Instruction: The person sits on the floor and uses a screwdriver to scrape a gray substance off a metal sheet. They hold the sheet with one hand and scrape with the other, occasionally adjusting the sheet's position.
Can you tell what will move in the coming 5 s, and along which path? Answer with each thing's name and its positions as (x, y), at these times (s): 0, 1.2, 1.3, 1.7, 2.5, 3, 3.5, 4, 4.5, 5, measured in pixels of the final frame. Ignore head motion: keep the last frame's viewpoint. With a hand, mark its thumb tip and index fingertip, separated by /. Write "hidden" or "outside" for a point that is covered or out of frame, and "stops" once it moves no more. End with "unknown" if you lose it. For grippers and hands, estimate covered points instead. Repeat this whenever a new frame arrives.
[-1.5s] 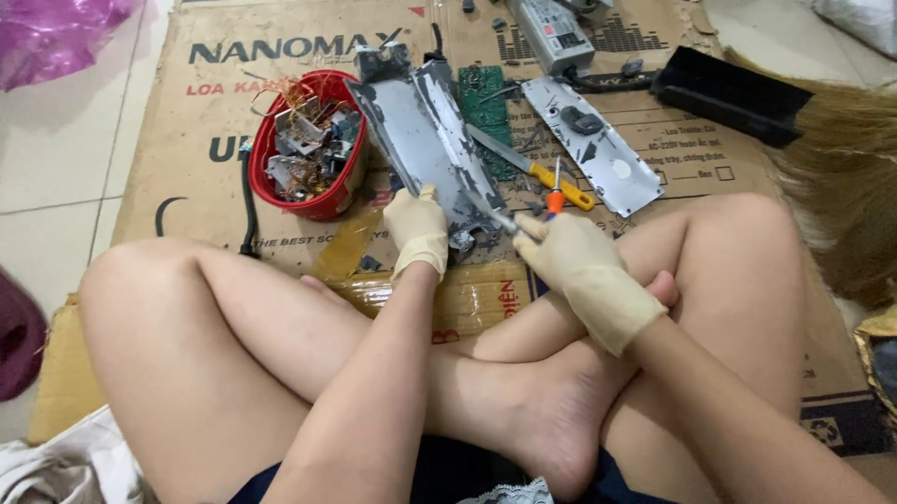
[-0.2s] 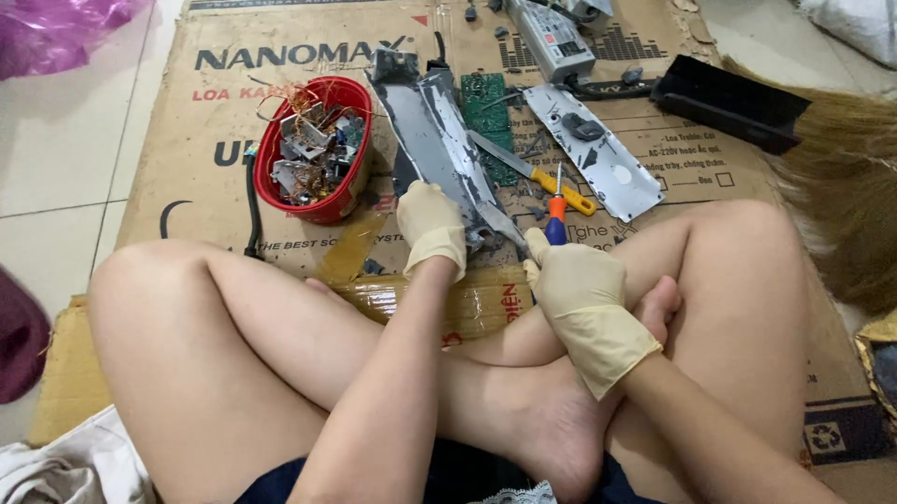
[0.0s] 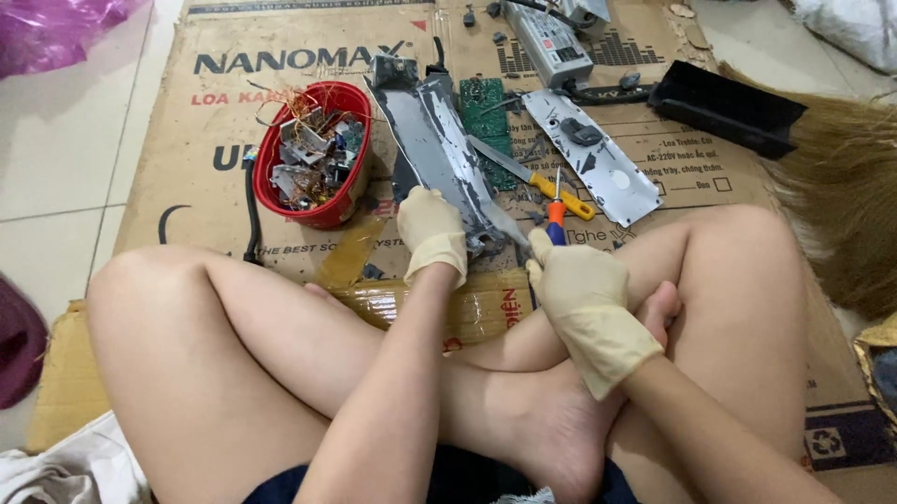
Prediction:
gray-coated metal casing: (435, 154) (425, 153) (425, 154) (428, 156) (425, 153) (427, 153) (420, 154) (410, 153) (419, 156) (431, 168)
all-metal gray scraper knife: (514, 234) (515, 240) (513, 242) (504, 235) (508, 236) (499, 235) (499, 238) (483, 234) (488, 234) (491, 242)
right hand: (528, 254)/(535, 243) (512, 264)/(513, 229) (515, 265)/(515, 228) (522, 263)/(530, 246) (531, 273)/(532, 239) (518, 276)/(521, 243) (512, 258)/(523, 263) (489, 259)/(496, 239) (492, 260)/(502, 240) (497, 258)/(500, 236)

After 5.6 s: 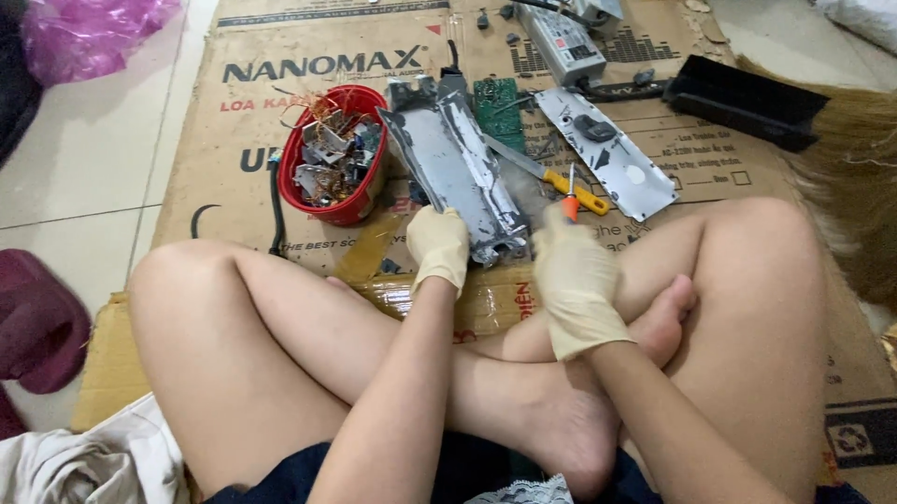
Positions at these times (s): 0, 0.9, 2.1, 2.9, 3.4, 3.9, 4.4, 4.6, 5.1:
gray-coated metal casing: (451, 165) (452, 158) (457, 156) (461, 148) (462, 151) (470, 152) (470, 158) (467, 152) (468, 150)
all-metal gray scraper knife: (530, 199) (528, 133) (506, 218) (494, 194) (493, 172) (492, 209) (529, 193) (517, 196) (497, 225)
left hand: (450, 208)/(445, 218) (471, 212)/(448, 221) (474, 229)/(459, 230) (475, 220)/(460, 222) (470, 224)/(463, 224) (465, 219)/(460, 223) (455, 196)/(446, 205) (454, 190)/(429, 199) (464, 231)/(457, 219)
right hand: (541, 234)/(559, 206) (542, 177)/(554, 144) (502, 238)/(514, 230) (478, 216)/(497, 220) (485, 215)/(503, 221) (483, 230)/(507, 237) (522, 205)/(542, 220) (499, 214)/(521, 211) (498, 239)/(509, 226)

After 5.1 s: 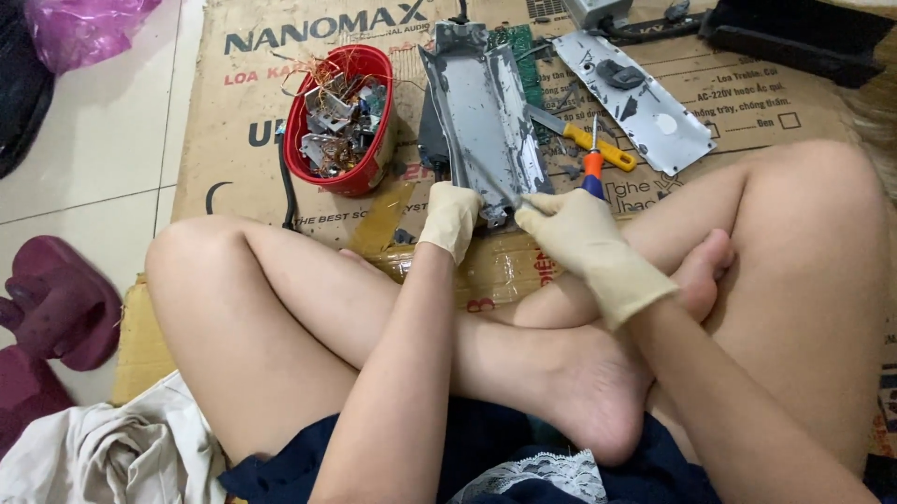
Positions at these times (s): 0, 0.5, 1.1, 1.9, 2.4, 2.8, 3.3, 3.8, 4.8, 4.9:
gray-coated metal casing: (481, 120) (482, 123) (481, 121) (460, 82) (455, 75) (458, 75) (457, 110) (467, 104) stops
all-metal gray scraper knife: (512, 199) (520, 209) (522, 208) (572, 122) (519, 146) (516, 172) (528, 173) (537, 200) (509, 186) (509, 204)
left hand: (479, 207)/(473, 194) (478, 208)/(466, 198) (476, 209)/(472, 198) (426, 150)/(434, 155) (427, 145)/(435, 158) (429, 150)/(432, 154) (477, 175)/(456, 187) (456, 185)/(454, 188) (463, 184)/(462, 189) (464, 185)/(463, 190)
right hand: (512, 215)/(525, 200) (510, 218)/(522, 197) (514, 221)/(521, 202) (560, 166)/(587, 134) (526, 198)/(543, 143) (522, 205)/(528, 158) (535, 219)/(545, 177) (552, 227)/(560, 203) (508, 232)/(516, 219) (497, 244)/(507, 231)

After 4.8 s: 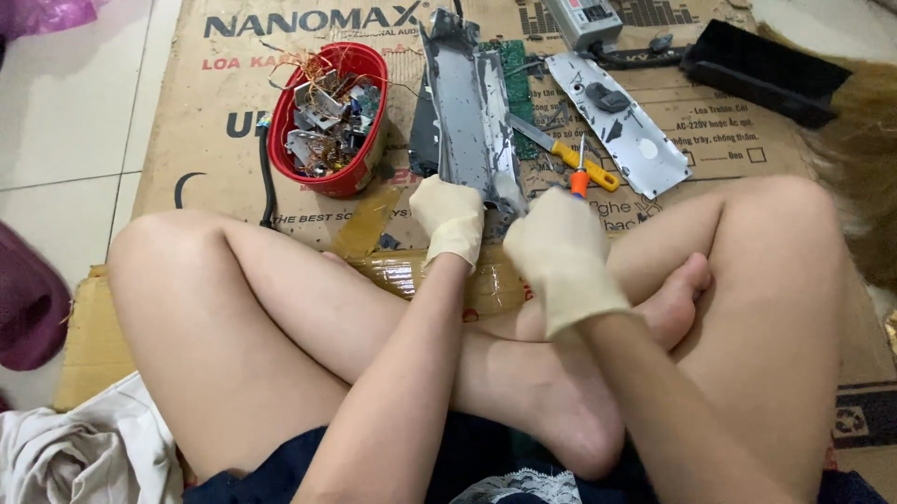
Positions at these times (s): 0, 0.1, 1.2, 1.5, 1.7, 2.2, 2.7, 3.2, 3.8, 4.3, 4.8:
gray-coated metal casing: (467, 112) (467, 113) (470, 111) (471, 110) (469, 114) (471, 117) (469, 107) (469, 112) (461, 107) (488, 112) (469, 105)
all-metal gray scraper knife: (513, 193) (511, 212) (513, 194) (513, 194) (511, 196) (510, 189) (509, 174) (513, 188) (516, 189) (586, 183) (577, 195)
left hand: (460, 188)/(458, 194) (461, 189)/(459, 194) (472, 184)/(470, 189) (474, 185)/(472, 191) (475, 187)/(473, 193) (478, 188)/(474, 194) (471, 190)/(470, 197) (468, 190)/(467, 193) (458, 185)/(455, 187) (478, 180)/(463, 189) (472, 165)/(452, 172)
right hand: (510, 238)/(517, 226) (498, 250)/(507, 238) (537, 249)/(541, 206) (541, 253)/(542, 210) (535, 252)/(537, 206) (539, 238)/(535, 197) (536, 220)/(536, 181) (542, 231)/(542, 197) (545, 233)/(532, 199) (584, 221)/(602, 186) (583, 230)/(596, 201)

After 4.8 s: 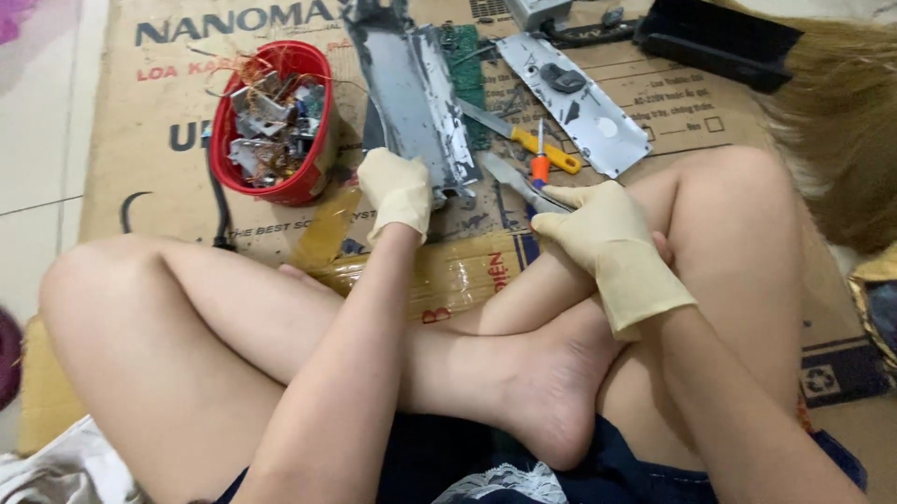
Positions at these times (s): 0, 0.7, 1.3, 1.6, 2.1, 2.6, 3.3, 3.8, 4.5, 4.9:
gray-coated metal casing: (411, 98) (413, 98) (411, 101) (406, 97) (408, 98) (403, 99) (384, 106) (399, 123) (403, 111) (403, 113)
all-metal gray scraper knife: (524, 188) (496, 201) (486, 196) (487, 198) (492, 202) (485, 196) (484, 152) (464, 241) stops
yellow-handled knife: (519, 136) (519, 136) (519, 136) (519, 136) (519, 136) (519, 136) (519, 136) (514, 131) (506, 167) (483, 184)
left hand: (420, 161)/(401, 170) (424, 164)/(405, 175) (425, 167)/(404, 179) (422, 164)/(402, 176) (425, 166)/(407, 176) (423, 168)/(404, 182) (408, 164)/(386, 179) (415, 181)/(391, 195) (424, 176)/(388, 184) (415, 172)/(386, 179)
right hand: (530, 224)/(543, 192) (528, 230)/(538, 214) (518, 236)/(527, 213) (510, 231)/(523, 209) (522, 228)/(531, 212) (512, 225)/(528, 213) (515, 167)/(528, 168) (537, 157)/(540, 151) (516, 183)/(513, 164) (487, 199)/(490, 160)

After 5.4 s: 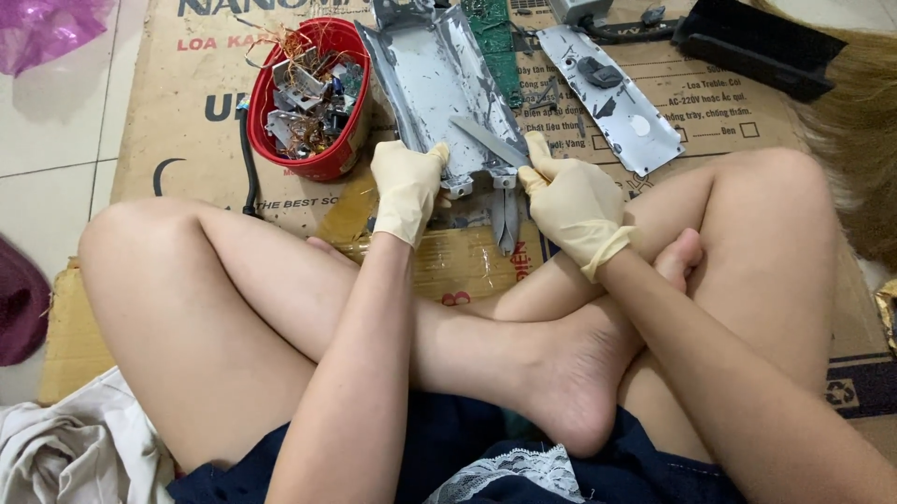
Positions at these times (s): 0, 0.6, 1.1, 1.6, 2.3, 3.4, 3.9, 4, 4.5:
gray-coated metal casing: (435, 95) (431, 97) (456, 101) (440, 97) (424, 89) (521, 107) (489, 97) stops
yellow-handled knife: (520, 162) (515, 156) (576, 111) (530, 171) (543, 165) (594, 109) (541, 118) (539, 117) (559, 180)
left hand: (462, 151)/(433, 162) (453, 154)/(421, 165) (443, 150)/(420, 163) (430, 145)/(414, 158) (412, 130)/(394, 141) (351, 75)/(449, 131) (451, 158)/(448, 178) (462, 154)/(449, 176) (471, 162)/(456, 175)
right hand: (514, 172)/(524, 156) (528, 169)/(526, 140) (568, 125)/(575, 108) (538, 176)/(539, 135) (560, 175)/(541, 161) (561, 131)/(570, 146) (512, 128)/(523, 137) (524, 131)/(529, 139) (568, 186)/(599, 205)

